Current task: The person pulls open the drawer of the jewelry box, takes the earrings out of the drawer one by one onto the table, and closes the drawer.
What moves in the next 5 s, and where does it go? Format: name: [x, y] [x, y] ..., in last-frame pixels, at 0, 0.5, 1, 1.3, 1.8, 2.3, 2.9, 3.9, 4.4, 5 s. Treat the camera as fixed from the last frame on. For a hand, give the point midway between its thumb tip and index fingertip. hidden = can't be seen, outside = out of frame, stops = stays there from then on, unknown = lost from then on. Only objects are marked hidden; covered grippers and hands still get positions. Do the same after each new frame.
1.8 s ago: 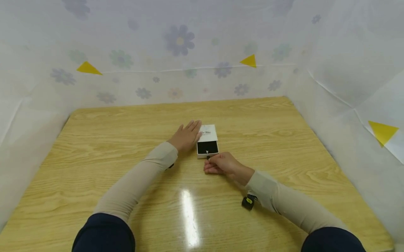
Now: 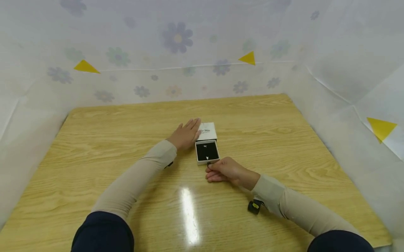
small silver earring: [207, 158] [206, 157] [207, 158] [207, 158] [207, 158] [207, 158] hidden [207, 157] [207, 157] [205, 139]
right hand: [209, 171] [209, 170] [213, 168] [217, 160] [219, 158] [218, 155] [208, 156] [209, 158] [209, 159] [207, 139]

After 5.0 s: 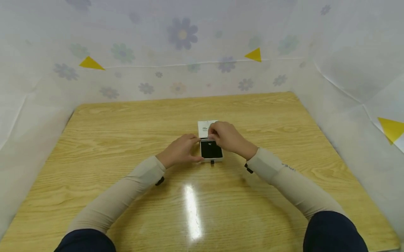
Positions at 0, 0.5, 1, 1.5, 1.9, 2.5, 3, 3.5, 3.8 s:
small silver earring: [209, 137] [205, 112] [211, 112] [215, 114] [217, 116] [219, 117] stops
right hand: [211, 137] [208, 112] [214, 110] [217, 112] [219, 114] [221, 115] [221, 115] [224, 113] [227, 109]

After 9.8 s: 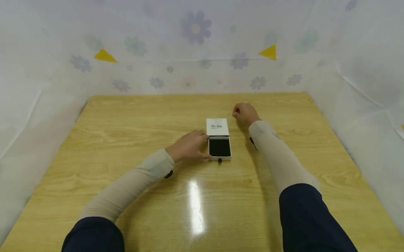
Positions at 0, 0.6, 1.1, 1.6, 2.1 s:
left hand: [212, 148] [212, 148] [212, 148] [212, 148] [212, 137]

